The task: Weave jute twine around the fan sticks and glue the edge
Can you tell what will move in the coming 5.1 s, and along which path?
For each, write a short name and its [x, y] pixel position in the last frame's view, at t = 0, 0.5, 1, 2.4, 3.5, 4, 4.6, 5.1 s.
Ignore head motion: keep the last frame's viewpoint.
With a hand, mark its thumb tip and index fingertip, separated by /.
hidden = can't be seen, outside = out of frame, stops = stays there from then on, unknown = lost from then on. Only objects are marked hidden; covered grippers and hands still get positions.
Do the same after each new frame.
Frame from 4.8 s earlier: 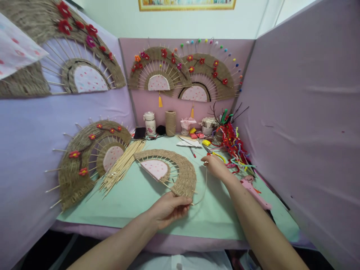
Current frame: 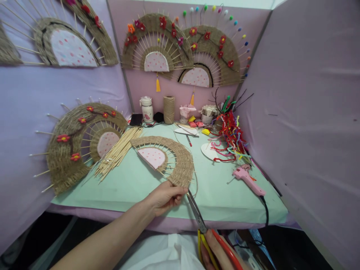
pink hot glue gun: [243, 175] [243, 175] [243, 175] [243, 175] [243, 175] [243, 175] [238, 188] [215, 199]
loose length of jute twine: [196, 180] [196, 180] [194, 152] stops
left hand: [190, 190]/[184, 187] [190, 190]/[184, 187] [189, 190]/[184, 186] [185, 183]/[182, 189] [187, 192]/[184, 190] [187, 191]/[180, 189] [186, 192]/[181, 189] [187, 195]/[183, 188]

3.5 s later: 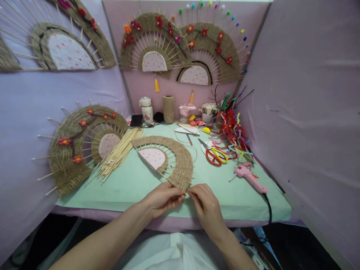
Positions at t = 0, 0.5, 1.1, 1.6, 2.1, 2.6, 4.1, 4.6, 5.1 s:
pink hot glue gun: [245, 173] [245, 173] [239, 186] [216, 198] [208, 189] [213, 192] [211, 214] stops
left hand: [188, 191]/[186, 189] [188, 191]/[182, 188] [187, 191]/[182, 188] [188, 194]/[184, 188] [181, 203]/[181, 193] [183, 197]/[185, 198] [177, 197]/[181, 200] [182, 199]/[183, 195] [178, 196]/[182, 198]
right hand: [193, 193]/[187, 194] [246, 176]/[254, 171] [244, 193]/[241, 186] [216, 206]/[206, 206] [199, 195]/[198, 189] [203, 198]/[200, 198] [207, 221]/[215, 246] unknown

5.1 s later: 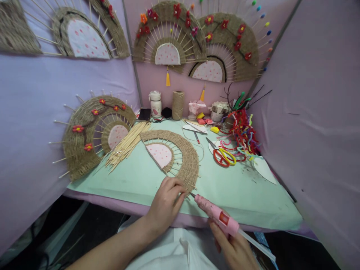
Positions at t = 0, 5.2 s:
pink hot glue gun: [218, 214] [224, 209]
right hand: [211, 223]/[207, 209] [216, 214]/[213, 223]

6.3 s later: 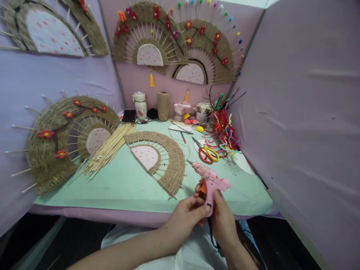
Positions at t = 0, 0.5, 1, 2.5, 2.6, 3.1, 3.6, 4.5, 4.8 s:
pink hot glue gun: [210, 181] [212, 188] [206, 210] [202, 211] stops
left hand: [212, 207]/[210, 209] [206, 222]/[205, 214] [170, 199]/[170, 198] [169, 199]/[169, 201] stops
right hand: [215, 189]/[200, 187] [205, 198]/[201, 195] [199, 224]/[197, 223] [195, 219]/[194, 213] [195, 219]/[193, 214] [196, 219]/[194, 215] [195, 221]/[194, 218] [194, 221]/[192, 212] [195, 220]/[192, 212]

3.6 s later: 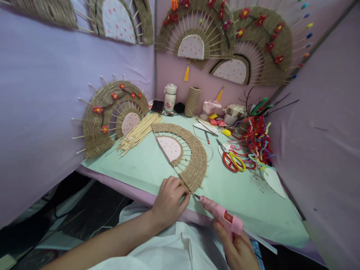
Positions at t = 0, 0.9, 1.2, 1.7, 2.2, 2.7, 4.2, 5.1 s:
right hand: [215, 223]/[210, 219] [213, 223]/[208, 213] [213, 222]/[208, 213] [212, 223]/[208, 211] [212, 224]/[208, 211] [214, 225]/[211, 210] [216, 226]/[208, 219] [217, 221]/[216, 207]

